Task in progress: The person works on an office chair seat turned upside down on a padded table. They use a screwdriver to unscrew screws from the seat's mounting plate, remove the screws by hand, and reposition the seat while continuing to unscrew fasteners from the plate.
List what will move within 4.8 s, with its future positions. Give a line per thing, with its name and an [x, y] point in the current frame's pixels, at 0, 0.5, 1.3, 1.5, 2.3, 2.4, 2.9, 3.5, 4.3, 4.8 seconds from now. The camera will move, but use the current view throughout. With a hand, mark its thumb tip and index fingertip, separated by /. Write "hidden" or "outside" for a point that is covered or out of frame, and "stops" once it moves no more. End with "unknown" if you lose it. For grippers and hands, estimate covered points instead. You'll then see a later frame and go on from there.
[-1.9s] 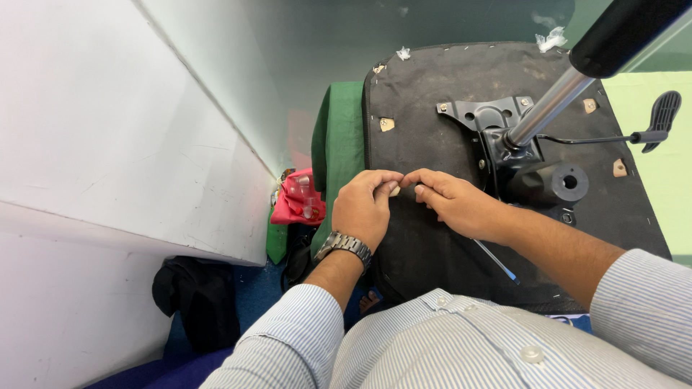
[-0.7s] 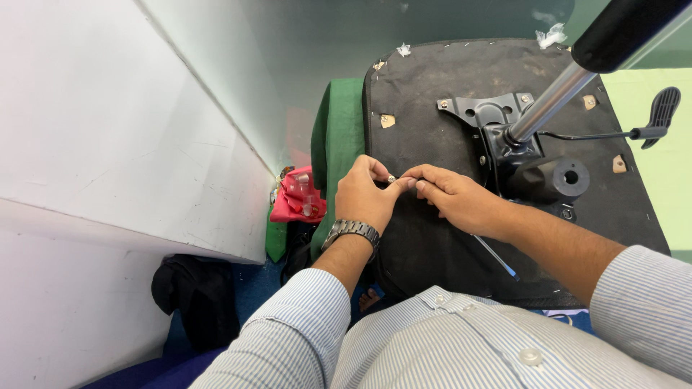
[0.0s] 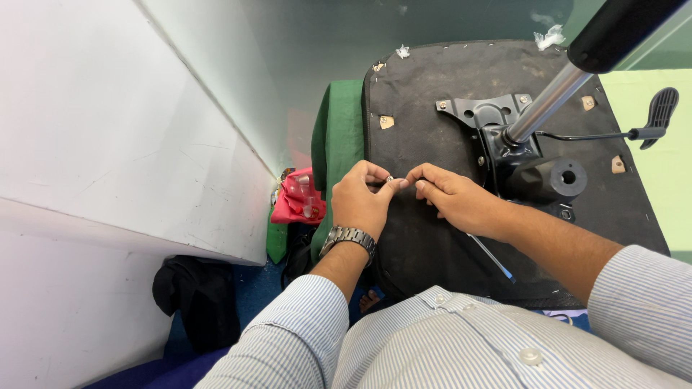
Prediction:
black-handled screwdriver: [463, 227] [462, 227] [464, 229] [462, 228] [462, 229] [462, 230] [463, 230] [458, 232] [496, 217] [514, 218]
silver screw: [390, 179] [392, 181] [391, 185] [391, 183] [390, 183] [388, 183] [389, 185] [388, 178] [415, 218] [441, 229]
left hand: [405, 181]/[385, 180] [393, 180]/[397, 169] [388, 183]/[398, 167] [390, 182]/[392, 177] [393, 184]/[394, 176] [402, 183]/[386, 182] [407, 190]/[382, 167] [401, 177]/[384, 182] [417, 203]/[414, 200] [400, 214]/[393, 192]
right hand: [418, 186]/[405, 190] [418, 185]/[404, 186] [416, 191]/[399, 179] [415, 192]/[398, 184] [413, 189]/[399, 181] [413, 190]/[399, 184] [411, 190]/[396, 184] [412, 193]/[398, 183] [462, 176]/[446, 155] [484, 161]/[462, 151]

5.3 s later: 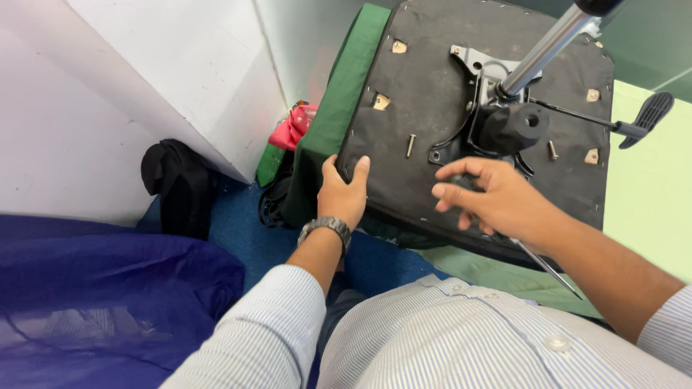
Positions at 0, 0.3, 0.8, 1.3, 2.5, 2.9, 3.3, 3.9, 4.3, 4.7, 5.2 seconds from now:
black office chair seat: [481, 119] [481, 117] [487, 118] [485, 120] [479, 115] [475, 116] [470, 117] [484, 108] [477, 109] [469, 101] [470, 97]
black-handled screwdriver: [510, 236] [513, 264] [515, 271] [530, 263] [534, 240] [542, 224] [546, 221] [500, 241] [519, 236] [532, 219] [555, 204]
left hand: [364, 160]/[334, 158] [351, 151]/[336, 152] [358, 174]/[342, 178] [365, 167]/[350, 188] [380, 165]/[369, 196] [388, 173]/[383, 205] [393, 181]/[388, 212] [389, 130]/[379, 159] [402, 153]/[380, 162] [409, 151]/[389, 160] [427, 161]/[412, 171]
right hand: [435, 187]/[438, 181] [434, 222]/[439, 208] [442, 220]/[463, 181] [481, 212]/[525, 183] [540, 198]/[551, 205] [554, 184]/[572, 192] [571, 179]/[567, 185] [511, 197]/[507, 204] [519, 197]/[529, 189] [537, 175]/[546, 174] [549, 163]/[563, 163]

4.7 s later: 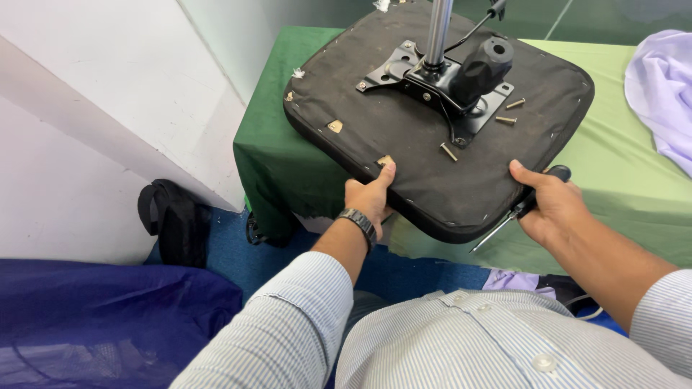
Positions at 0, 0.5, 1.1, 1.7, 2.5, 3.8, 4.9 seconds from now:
black office chair seat: [439, 107] [440, 103] [448, 108] [470, 111] [481, 112] stops
black-handled screwdriver: [522, 206] [542, 188] [532, 175] [520, 140] [442, 103] [433, 116] [423, 117]
silver screw: [332, 128] [332, 128] [332, 128] [332, 128] [332, 128] [366, 111] [366, 105]
left hand: [392, 163]/[375, 175] [411, 170]/[399, 181] [394, 172]/[379, 181] [388, 185]/[377, 148] [393, 197]/[400, 157] stops
right hand: [517, 164]/[526, 161] [527, 150]/[541, 148] [509, 146]/[527, 129] [507, 100]/[527, 90] [450, 87]/[457, 71] [431, 101]/[458, 83] [419, 105]/[430, 82]

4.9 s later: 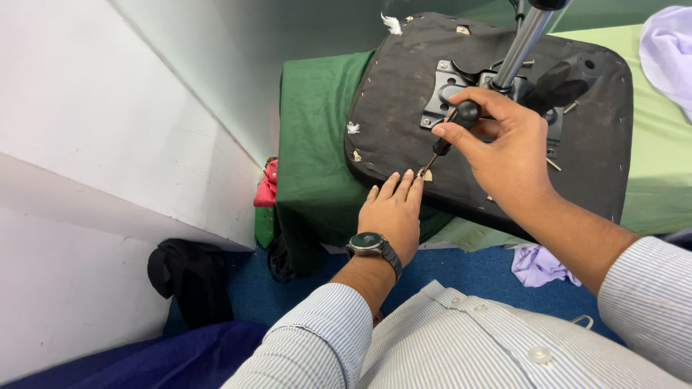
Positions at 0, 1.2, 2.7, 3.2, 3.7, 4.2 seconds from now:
black-handled screwdriver: [446, 140] [451, 141] [457, 148] [462, 143] stops
silver screw: [422, 175] [465, 185] [470, 189] [431, 166] [426, 149] [439, 137]
left hand: [412, 217]/[417, 175] [420, 228]/[416, 175] [416, 223]/[422, 179] [412, 222]/[426, 183] [429, 222]/[428, 181] [434, 194]/[435, 179]
right hand: [440, 129]/[449, 103] [452, 136]/[439, 108] [461, 146]/[457, 130] [461, 134]/[465, 115] [456, 132]/[451, 113] [461, 133]/[458, 79]

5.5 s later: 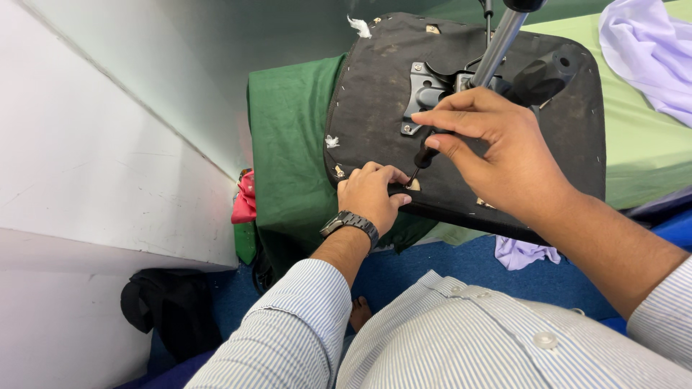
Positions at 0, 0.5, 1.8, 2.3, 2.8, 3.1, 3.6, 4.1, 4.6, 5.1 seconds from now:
right hand: [431, 145]/[416, 116] [438, 136]/[425, 111] [436, 136]/[423, 102] [435, 148]/[420, 118] [440, 141]/[432, 113] [431, 142]/[408, 115] [423, 143]/[400, 115] [426, 146]/[408, 120] [422, 144]/[404, 117] [419, 151]/[409, 125]

